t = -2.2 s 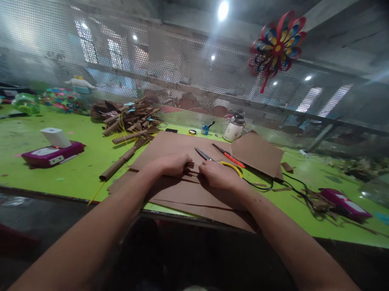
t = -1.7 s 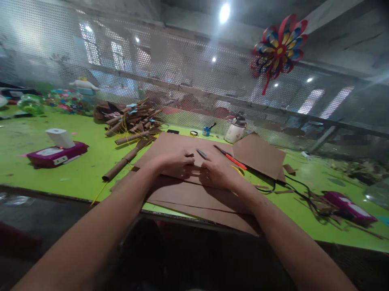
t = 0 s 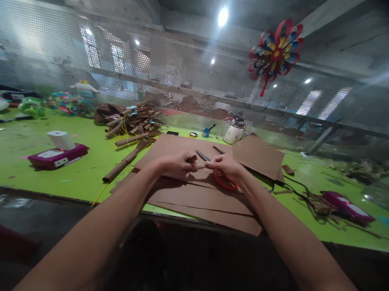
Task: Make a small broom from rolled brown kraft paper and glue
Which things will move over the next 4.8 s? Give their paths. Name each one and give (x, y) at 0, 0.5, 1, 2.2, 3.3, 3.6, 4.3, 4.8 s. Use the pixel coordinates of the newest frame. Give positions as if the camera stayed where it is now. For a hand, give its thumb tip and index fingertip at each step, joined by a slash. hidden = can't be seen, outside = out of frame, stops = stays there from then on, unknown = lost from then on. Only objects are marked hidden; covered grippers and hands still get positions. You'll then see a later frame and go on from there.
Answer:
small pleated brown kraft paper piece: (202, 167) (206, 159) (205, 168) (197, 176) (199, 170) (200, 167) (200, 168) (201, 171)
thin rolled brown paper stick: (191, 158) (189, 151) (184, 148) (192, 168) (191, 160) (190, 158) (191, 160) (191, 162)
left hand: (195, 172)/(191, 172) (198, 161)/(195, 164) (197, 153)/(199, 158) (191, 177)/(187, 178) (200, 170)/(196, 173) (198, 170)/(196, 169) (196, 173)/(195, 171) (198, 175)/(191, 172)
right hand: (208, 165)/(214, 169) (217, 157)/(211, 153) (208, 169)/(204, 170) (205, 178)/(202, 180) (205, 172)/(204, 171) (208, 168)/(200, 163) (206, 168)/(208, 171) (206, 170)/(207, 175)

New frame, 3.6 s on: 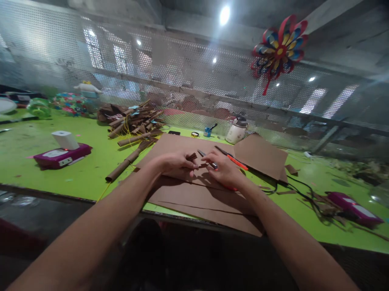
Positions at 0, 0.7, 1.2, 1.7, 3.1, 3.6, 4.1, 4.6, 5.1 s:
small pleated brown kraft paper piece: (202, 166) (202, 167) (203, 170) (205, 169) (210, 160) (209, 166) (199, 178) (200, 175) (202, 178)
thin rolled brown paper stick: (191, 157) (193, 159) (193, 161) (195, 161) (193, 154) (189, 149) (193, 164) (196, 167) (197, 171)
left hand: (200, 170)/(198, 168) (198, 172)/(197, 171) (199, 174)/(193, 171) (202, 177)/(194, 174) (204, 164)/(201, 170) (202, 157)/(203, 161) (196, 178)/(192, 177) (198, 178)/(197, 178) (193, 179)/(192, 180)
right hand: (210, 167)/(202, 163) (208, 167)/(210, 170) (208, 169)/(209, 174) (208, 170)/(210, 173) (218, 165)/(208, 157) (213, 165)/(210, 165) (203, 178)/(201, 180) (201, 178)/(198, 178) (209, 180)/(207, 181)

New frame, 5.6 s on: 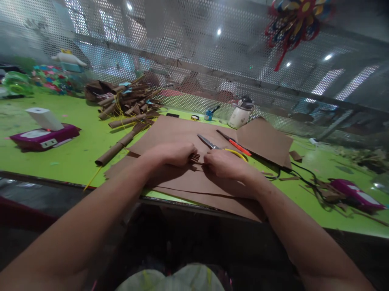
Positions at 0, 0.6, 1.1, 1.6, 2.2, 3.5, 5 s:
small pleated brown kraft paper piece: (200, 164) (199, 164) (199, 163) (201, 148) (209, 143) (208, 142) (207, 140)
thin rolled brown paper stick: (194, 157) (194, 157) (194, 157) (188, 136) (191, 139) (192, 136) (188, 131)
right hand: (208, 167)/(209, 167) (206, 166)/(209, 168) (208, 166)/(208, 166) (217, 147)/(211, 147) (215, 145)/(210, 139) (216, 140)/(212, 135) (216, 140)/(211, 136)

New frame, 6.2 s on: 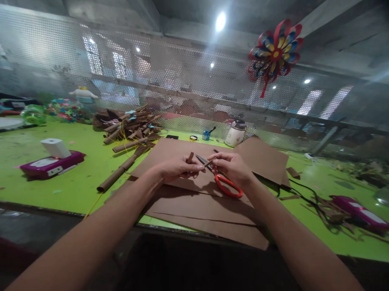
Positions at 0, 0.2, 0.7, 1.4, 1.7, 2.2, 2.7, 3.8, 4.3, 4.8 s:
small pleated brown kraft paper piece: (207, 164) (207, 164) (205, 156) (207, 164) (206, 164) (206, 164) (205, 163) (207, 165) stops
thin rolled brown paper stick: (190, 158) (192, 159) (187, 154) (191, 158) (194, 160) (196, 162) (196, 160) (197, 161) (199, 163) (195, 162)
left hand: (204, 168)/(204, 174) (207, 169)/(204, 176) (201, 160)/(205, 168) (205, 166)/(208, 176) (207, 165)/(210, 174) (209, 165)/(206, 175) (208, 165)/(205, 175) (208, 166)/(210, 176) (213, 169)/(206, 177) (209, 166)/(207, 176)

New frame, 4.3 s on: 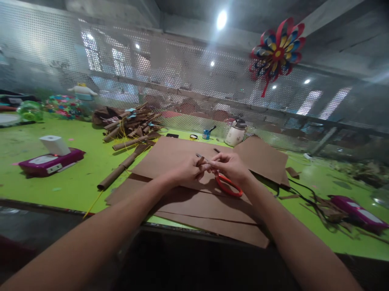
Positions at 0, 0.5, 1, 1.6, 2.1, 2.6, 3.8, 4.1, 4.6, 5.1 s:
small pleated brown kraft paper piece: (206, 166) (208, 165) (209, 165) (207, 163) (209, 163) (208, 161) (203, 169) (203, 170) (201, 169) (199, 169)
thin rolled brown paper stick: (199, 162) (196, 161) (195, 159) (193, 158) (191, 158) (190, 158) (191, 154) (188, 151) (191, 155) (185, 151)
left hand: (213, 167)/(207, 176) (210, 165)/(208, 174) (209, 168)/(213, 170) (204, 166)/(208, 169) (203, 166)/(206, 168) (205, 164)/(203, 168) (205, 161)/(204, 162) (202, 159)/(199, 162) (203, 164)/(196, 163) (199, 159)/(190, 161)
right hand: (212, 163)/(211, 164) (215, 160)/(211, 159) (218, 159)/(214, 156) (215, 160)/(211, 156) (217, 160)/(213, 160) (215, 159)/(211, 152) (207, 172)/(201, 173) (207, 171)/(202, 174) (205, 170)/(201, 172) (206, 170)/(205, 174)

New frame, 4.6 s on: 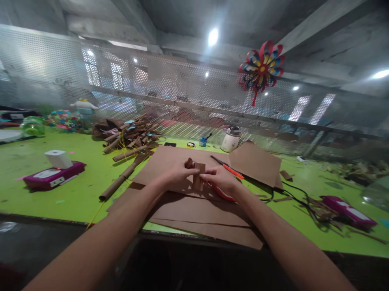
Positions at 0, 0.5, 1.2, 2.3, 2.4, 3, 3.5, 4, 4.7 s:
small pleated brown kraft paper piece: (199, 176) (197, 177) (200, 171) (197, 169) (197, 169) (201, 165) (200, 164) (202, 174) (201, 160)
thin rolled brown paper stick: (188, 163) (183, 160) (187, 163) (185, 159) (185, 159) (182, 157) (183, 158) (192, 166) (186, 158)
left hand: (201, 171)/(194, 171) (196, 167)/(188, 169) (198, 172)/(198, 170) (195, 161)/(191, 166) (195, 161)/(191, 167) (194, 161)/(193, 163) (195, 160)/(192, 163) (199, 170)/(196, 176) (199, 162)/(200, 165)
right hand: (202, 177)/(199, 180) (203, 177)/(202, 181) (204, 175)/(201, 174) (201, 177)/(198, 175) (201, 176)/(198, 174) (203, 174)/(202, 172) (212, 161)/(208, 164) (208, 171)/(206, 170) (205, 167)/(207, 170)

